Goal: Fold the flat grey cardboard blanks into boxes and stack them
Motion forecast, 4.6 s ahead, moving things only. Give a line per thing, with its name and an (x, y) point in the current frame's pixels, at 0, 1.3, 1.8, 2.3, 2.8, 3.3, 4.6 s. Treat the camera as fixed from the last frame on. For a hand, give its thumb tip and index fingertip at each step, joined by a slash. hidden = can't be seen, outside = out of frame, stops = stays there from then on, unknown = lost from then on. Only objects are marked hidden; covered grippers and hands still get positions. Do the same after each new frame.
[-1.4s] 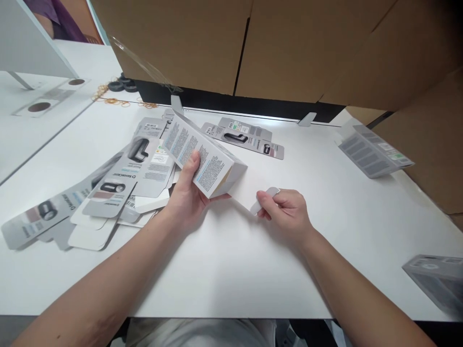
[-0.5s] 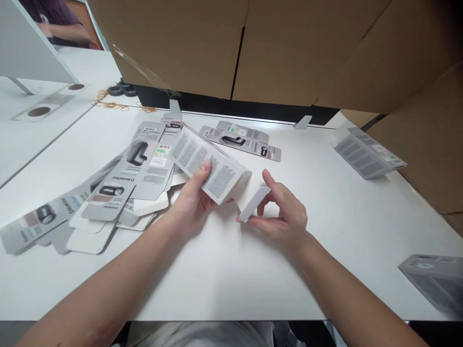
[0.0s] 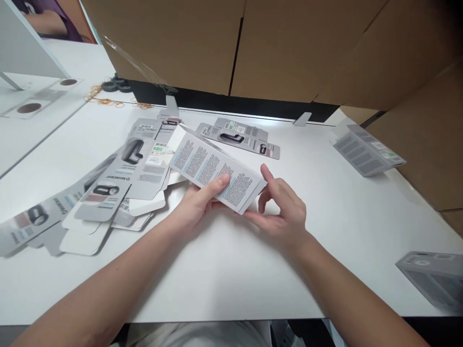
grey printed cardboard box: (216, 172) (213, 171) (215, 173) (230, 168) (317, 209) outside outside
grey printed cardboard box: (366, 151) (366, 151) (366, 151) (366, 151) (366, 151) (366, 151) (359, 144)
left hand: (232, 171)/(238, 171) (237, 176)/(233, 171) (234, 178)/(234, 169) (247, 210)/(237, 180) (236, 214)/(231, 180) (238, 209)/(230, 181) (237, 208)/(233, 183)
right hand: (237, 205)/(266, 166) (245, 201)/(260, 167) (259, 192)/(253, 176) (246, 208)/(248, 174) (301, 223)/(307, 207) (443, 272)/outside (353, 152)/(375, 141)

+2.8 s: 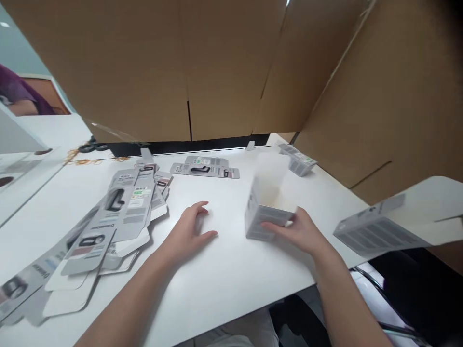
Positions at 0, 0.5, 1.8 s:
grey printed cardboard box: (269, 210) (386, 230) (412, 216)
right hand: (259, 224)/(265, 210) (358, 232)/(385, 237) (285, 164)/(296, 154)

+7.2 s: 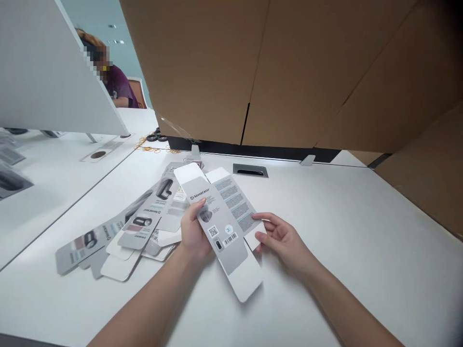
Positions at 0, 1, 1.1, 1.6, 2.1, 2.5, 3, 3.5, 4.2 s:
grey cardboard box blank: (221, 222) (230, 224) (228, 222) (237, 221) (229, 212) (239, 218) (245, 210) (245, 206) (243, 214)
left hand: (210, 194)/(217, 189) (221, 210)/(244, 211) (222, 209)/(242, 210) (247, 217)/(241, 210) (240, 203)/(228, 204) (249, 209)/(230, 210) unknown
right hand: (254, 231)/(250, 220) (264, 254)/(257, 257) (269, 253)/(255, 258) (270, 234)/(262, 221) (272, 220)/(261, 209) (252, 227)/(251, 230) (258, 222)/(258, 224) (258, 226)/(258, 226) (264, 226)/(262, 208)

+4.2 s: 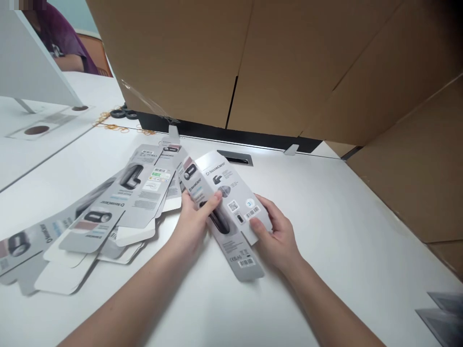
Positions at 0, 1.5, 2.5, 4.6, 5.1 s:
grey cardboard box blank: (224, 205) (223, 211) (202, 191) (239, 196) (238, 201)
left hand: (223, 187)/(207, 184) (224, 196)/(222, 196) (195, 179)/(199, 179) unknown
right hand: (247, 218)/(245, 198) (236, 232)/(238, 204) (242, 223)/(244, 218) (249, 221)/(253, 238) (246, 227)/(262, 242)

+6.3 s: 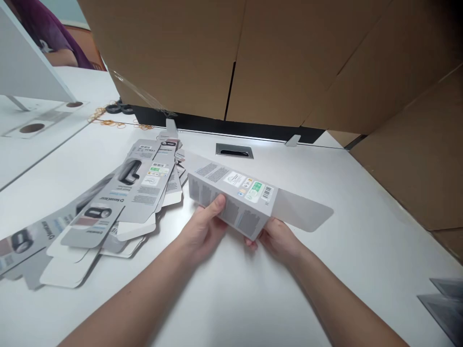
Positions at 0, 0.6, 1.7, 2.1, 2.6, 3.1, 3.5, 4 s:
grey cardboard box blank: (233, 198) (189, 182) (195, 182) (213, 190) (225, 199) (226, 197) (219, 194) (226, 202)
left hand: (230, 191)/(236, 190) (186, 166)/(182, 161) (185, 168)/(190, 165) (210, 175)/(216, 179) (228, 190)/(230, 187) (231, 192)/(229, 180) (223, 187)/(221, 180) (228, 192)/(229, 190)
right hand: (248, 210)/(238, 222) (254, 204)/(258, 222) (242, 226)/(246, 190) (240, 243)/(270, 191) (243, 245)/(267, 194) (238, 238)/(267, 192) (243, 243)/(268, 191) (246, 238)/(263, 200)

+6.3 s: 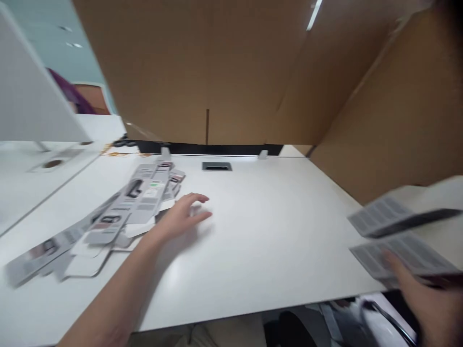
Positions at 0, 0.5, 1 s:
grey cardboard box blank: hidden (404, 251) (397, 242)
left hand: (213, 212)/(208, 204) (210, 208)/(205, 200) (175, 194)/(150, 179)

